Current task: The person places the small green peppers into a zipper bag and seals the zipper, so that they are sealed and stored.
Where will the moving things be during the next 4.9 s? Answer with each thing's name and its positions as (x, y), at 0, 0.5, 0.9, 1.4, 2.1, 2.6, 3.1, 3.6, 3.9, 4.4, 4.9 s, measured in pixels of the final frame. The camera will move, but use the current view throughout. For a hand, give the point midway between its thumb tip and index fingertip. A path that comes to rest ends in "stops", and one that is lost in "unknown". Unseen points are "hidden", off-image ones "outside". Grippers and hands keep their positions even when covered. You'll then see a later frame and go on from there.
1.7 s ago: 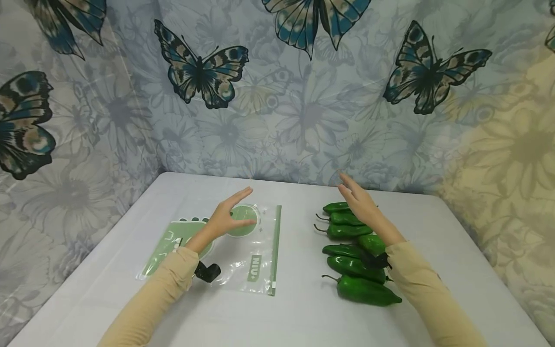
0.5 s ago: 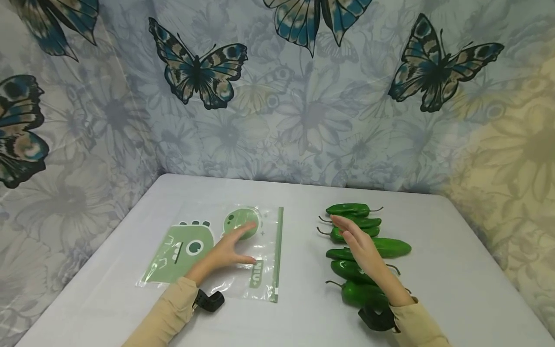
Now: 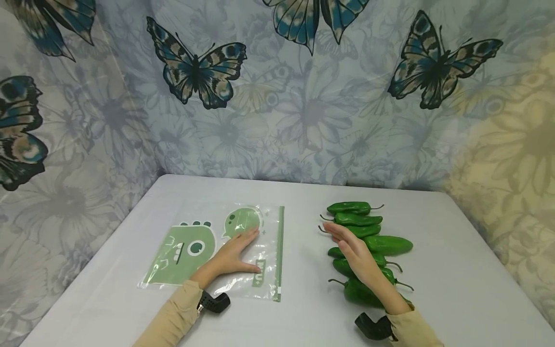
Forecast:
right hand: (340, 233) (334, 237) (330, 239) (324, 241) (292, 244) (281, 240) (277, 245) (274, 244) stops

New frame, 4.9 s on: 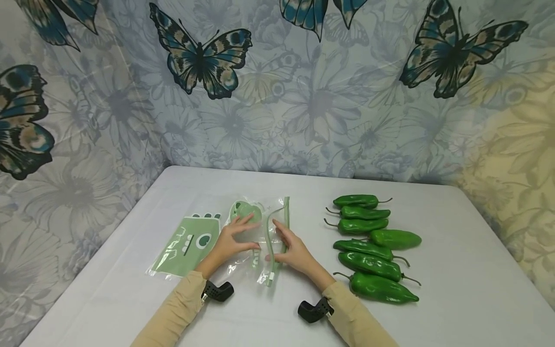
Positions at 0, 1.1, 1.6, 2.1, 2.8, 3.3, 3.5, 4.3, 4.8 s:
left hand: (265, 237) (263, 231) (271, 239) (270, 240) (264, 235) (260, 232) (260, 232) (257, 227) (254, 224)
right hand: (278, 239) (281, 239) (280, 238) (280, 237) (282, 235) (282, 234) (283, 233) (285, 228) (287, 228)

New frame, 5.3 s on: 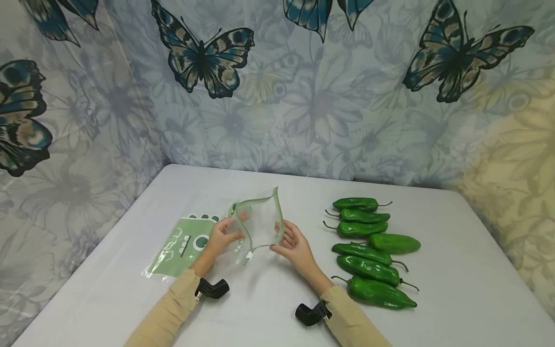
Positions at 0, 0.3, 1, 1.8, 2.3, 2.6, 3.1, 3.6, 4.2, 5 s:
plump green pepper: (379, 293) (379, 293) (379, 293) (379, 293) (379, 293) (379, 293) (375, 289) (375, 290) (371, 293) (372, 283)
left hand: (252, 226) (251, 225) (250, 222) (252, 224) (249, 219) (245, 218) (242, 218) stops
right hand: (283, 233) (284, 232) (283, 233) (309, 249) (356, 266) (371, 275) (372, 285) (370, 288) (365, 293) (370, 281)

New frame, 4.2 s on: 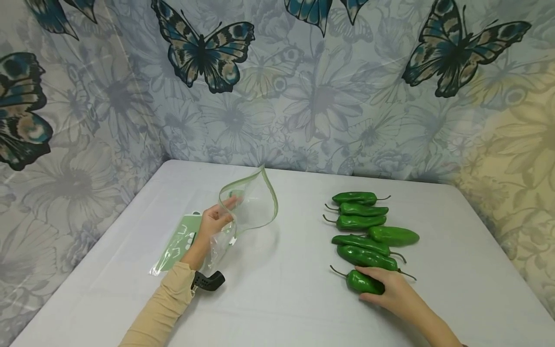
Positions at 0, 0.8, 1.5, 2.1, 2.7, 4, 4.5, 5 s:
plump green pepper: (371, 284) (372, 274) (365, 262) (366, 249) (353, 233) (329, 214) (314, 204) (304, 203)
right hand: (364, 284) (370, 273) (373, 259) (377, 249) (370, 230) (348, 214) (332, 203) (321, 199)

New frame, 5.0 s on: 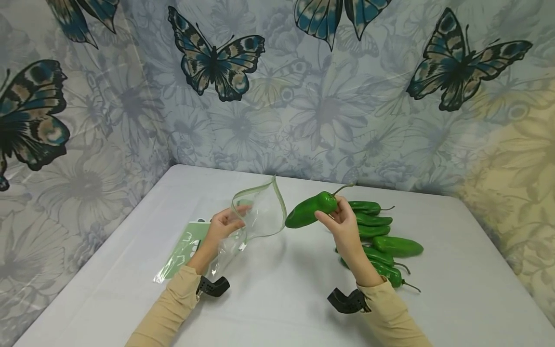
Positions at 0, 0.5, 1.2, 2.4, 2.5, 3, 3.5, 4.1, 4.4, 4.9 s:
plump green pepper: (311, 209) (296, 214) (275, 219) (272, 226) (272, 225) (274, 223) (271, 227) (269, 233) stops
right hand: (328, 206) (313, 213) (292, 217) (287, 227) (286, 228) (288, 228) (287, 230) (283, 237) (282, 239) (282, 241)

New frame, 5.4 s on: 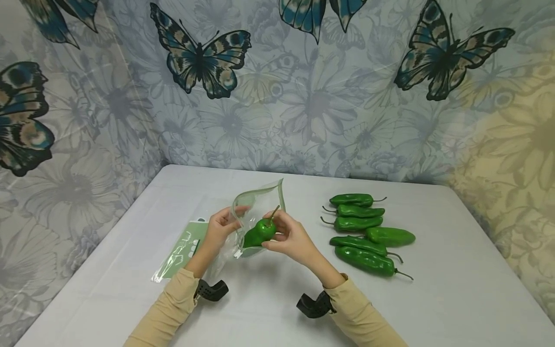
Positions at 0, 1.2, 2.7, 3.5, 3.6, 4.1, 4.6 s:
plump green pepper: (259, 233) (255, 241) (250, 245) (242, 246) stops
right hand: (269, 232) (266, 237) (265, 237) (318, 235) (325, 236) (350, 242) (375, 248)

